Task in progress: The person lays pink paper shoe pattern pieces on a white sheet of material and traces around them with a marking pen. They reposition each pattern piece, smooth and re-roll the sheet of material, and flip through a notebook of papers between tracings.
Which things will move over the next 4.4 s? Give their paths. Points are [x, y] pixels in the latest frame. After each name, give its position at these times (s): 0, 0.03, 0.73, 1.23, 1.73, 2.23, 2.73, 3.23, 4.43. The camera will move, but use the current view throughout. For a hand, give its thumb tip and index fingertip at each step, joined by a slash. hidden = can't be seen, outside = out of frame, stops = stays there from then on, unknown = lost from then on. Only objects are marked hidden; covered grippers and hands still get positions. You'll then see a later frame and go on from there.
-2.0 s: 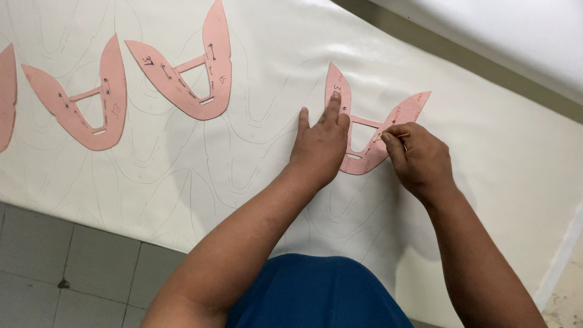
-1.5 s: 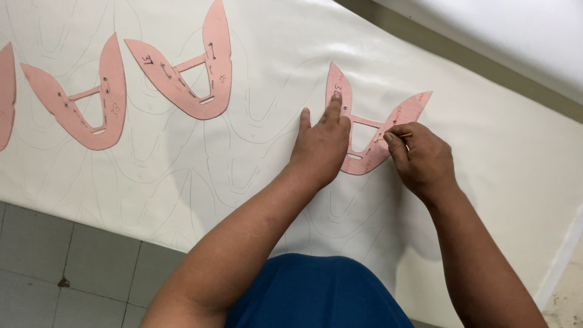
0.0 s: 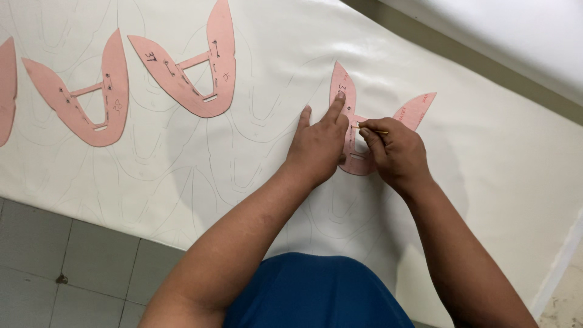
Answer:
pink shoe pattern, size 36: [366, 120] [367, 119] [355, 120] [353, 120] [368, 127] [368, 126] [369, 126] [372, 120] [380, 99]
thin yellow marking pen: [373, 130] [374, 129] [366, 125] [367, 112] [430, 121] [423, 123] [407, 138] [410, 159] [365, 211]
left hand: [341, 156]/[338, 127] [341, 156]/[338, 127] [339, 153]/[338, 129] [340, 153]/[339, 125] [333, 147]/[355, 121] [335, 153]/[353, 121] [336, 155]/[353, 121] [338, 151]/[345, 106] [280, 172]/[269, 145]
right hand: [365, 132]/[364, 128] [365, 130]/[363, 126] [358, 124]/[358, 120] [358, 111]/[361, 108] [428, 117]/[421, 117] [415, 119]/[406, 120] [397, 135]/[397, 133] [408, 166]/[400, 148] [355, 206]/[349, 201]

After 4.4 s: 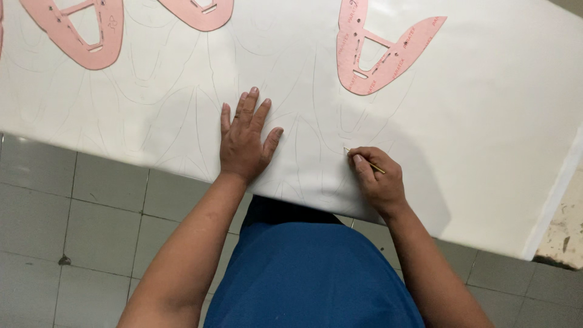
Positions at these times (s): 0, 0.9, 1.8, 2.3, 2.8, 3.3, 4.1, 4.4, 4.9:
pink shoe pattern, size 36: [378, 44] [286, 44] [274, 35] [267, 55] stops
thin yellow marking pen: [367, 162] [387, 108] [408, 122] [400, 167] [400, 146] [403, 147] [406, 150] [361, 189] hidden
white sheet of material with rolled end: [301, 105] [301, 105] [301, 105] [315, 120] [323, 123] [330, 116] [285, 78] [275, 91] [275, 91]
left hand: [280, 129]/[267, 103] [292, 134]/[270, 97] [284, 128]/[262, 95] [298, 138]/[290, 101] [305, 129]/[297, 87] [306, 130]/[299, 88] [234, 197]/[221, 170] [218, 239]/[204, 237] [217, 232]/[208, 216]
right hand: [358, 158]/[351, 155] [375, 106]/[372, 96] [400, 116]/[382, 115] [393, 173]/[414, 152] [389, 148]/[416, 127] [390, 151]/[416, 129] [398, 152]/[407, 138] [354, 187]/[351, 176] [367, 173]/[365, 172]

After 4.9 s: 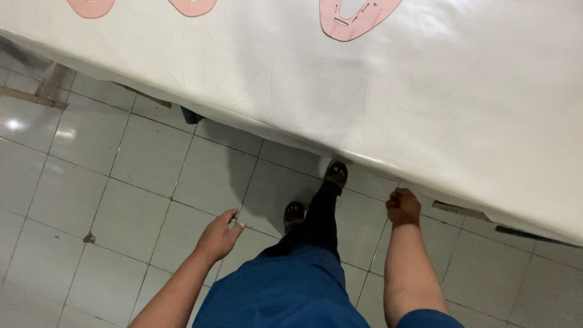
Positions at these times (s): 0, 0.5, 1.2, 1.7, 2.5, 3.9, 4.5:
white sheet of material with rolled end: [328, 87] [335, 84] [343, 112] [338, 137] [339, 92] [289, 66] [308, 80]
left hand: [244, 223]/[236, 209] [239, 239]/[230, 224] [259, 208]/[241, 207] [248, 205]/[255, 202] [245, 200]/[252, 203] [256, 150]/[278, 155] [201, 128]/[212, 126]
right hand: [401, 182]/[398, 181] [407, 178]/[401, 170] [390, 222]/[380, 212] [405, 264]/[394, 261] [325, 170]/[320, 144] [385, 197]/[391, 192] [365, 224]/[367, 230]

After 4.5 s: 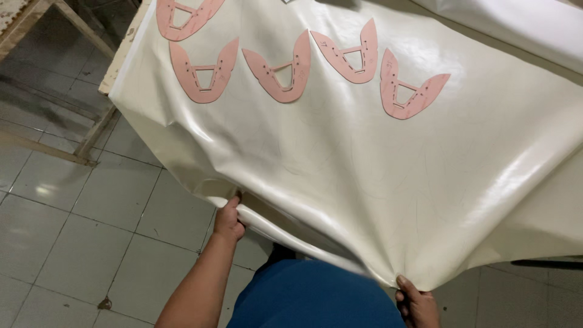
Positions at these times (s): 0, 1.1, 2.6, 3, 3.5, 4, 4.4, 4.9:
white sheet of material with rolled end: [355, 146] [332, 183] [331, 207] [348, 105] [318, 205] [327, 188] [328, 181] [354, 156]
left hand: [239, 185]/[245, 183] [204, 288]/[201, 276] [183, 275]/[179, 257] [110, 64]/[104, 36] [116, 265]/[103, 236] [184, 258]/[173, 243] [195, 273]/[178, 279] [200, 208]/[184, 196]
right hand: [396, 269]/[397, 275] [370, 324]/[372, 320] [426, 318]/[428, 314] [488, 235]/[506, 220] [443, 294]/[454, 279] [385, 325]/[389, 319] outside [370, 265]/[369, 260]

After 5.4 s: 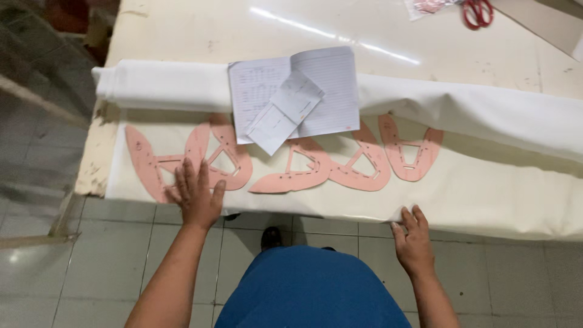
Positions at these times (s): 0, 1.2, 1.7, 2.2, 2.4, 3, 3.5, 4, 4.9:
pink shoe pattern, size 37: [357, 159] [357, 159] [357, 159] [357, 159] [357, 159] [357, 159] [357, 159] [357, 159] [357, 172]
thin yellow marking pen: [399, 224] hidden hidden hidden [426, 160] [408, 63] [348, 131] hidden hidden
white sheet of material with rolled end: [351, 196] [313, 152] [309, 152] [309, 152] [293, 121] [295, 102] [298, 97] stops
open notebook with loose paper slips: [293, 96] [293, 96] [292, 72] [305, 162] [309, 161] [309, 161] [312, 163] [310, 150] [317, 18]
left hand: [226, 177]/[204, 153] [216, 93]/[170, 81] [248, 118]/[206, 96] [248, 181]/[243, 176] [214, 125]/[211, 131] [256, 32]/[226, 26] [282, 146]/[270, 125] [311, 213]/[298, 177] [277, 217]/[260, 195]
right hand: [396, 221]/[404, 205] [489, 106]/[497, 102] [338, 93]/[344, 80] [404, 168]/[407, 166] [423, 133]/[419, 142] [389, 69]/[396, 76] [344, 154]/[344, 129] [339, 125]/[343, 121] [348, 203]/[342, 177]

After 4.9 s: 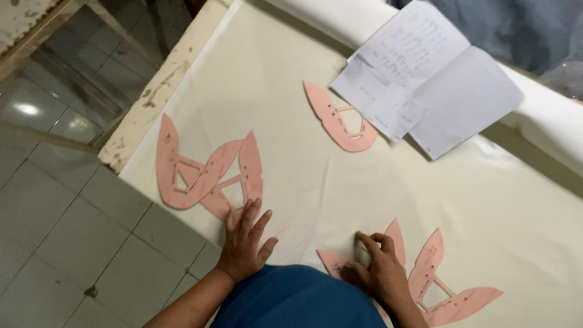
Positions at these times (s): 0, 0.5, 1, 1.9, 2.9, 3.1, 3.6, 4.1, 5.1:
pink shoe pattern, size 37: [369, 264] [402, 247] stops
pink shoe pattern, size 39: [235, 180] [242, 182] [293, 162] [329, 181] stops
pink shoe pattern, size 40: [189, 165] [189, 165] [189, 165] [234, 148] [191, 111] [143, 91] [209, 118] [205, 121] [201, 122]
thin yellow marking pen: hidden [372, 195] hidden hidden [343, 190] [333, 187] [309, 179] hidden hidden
white sheet of material with rolled end: [355, 178] [355, 178] [308, 140] [302, 206] stops
left hand: [276, 239]/[271, 211] [289, 223]/[285, 190] [187, 177]/[176, 164] [177, 196]/[178, 189] [257, 188]/[270, 169] [248, 173]/[261, 156] [249, 164]/[253, 142] [248, 169]/[251, 146] [244, 168]/[251, 139]
right hand: [351, 264]/[360, 233] [359, 206]/[366, 189] [351, 209]/[356, 191] [344, 203]/[358, 184] [329, 178]/[335, 179] [313, 182]/[320, 180] [300, 187]/[313, 172] [312, 184]/[334, 166] [307, 187]/[330, 167]

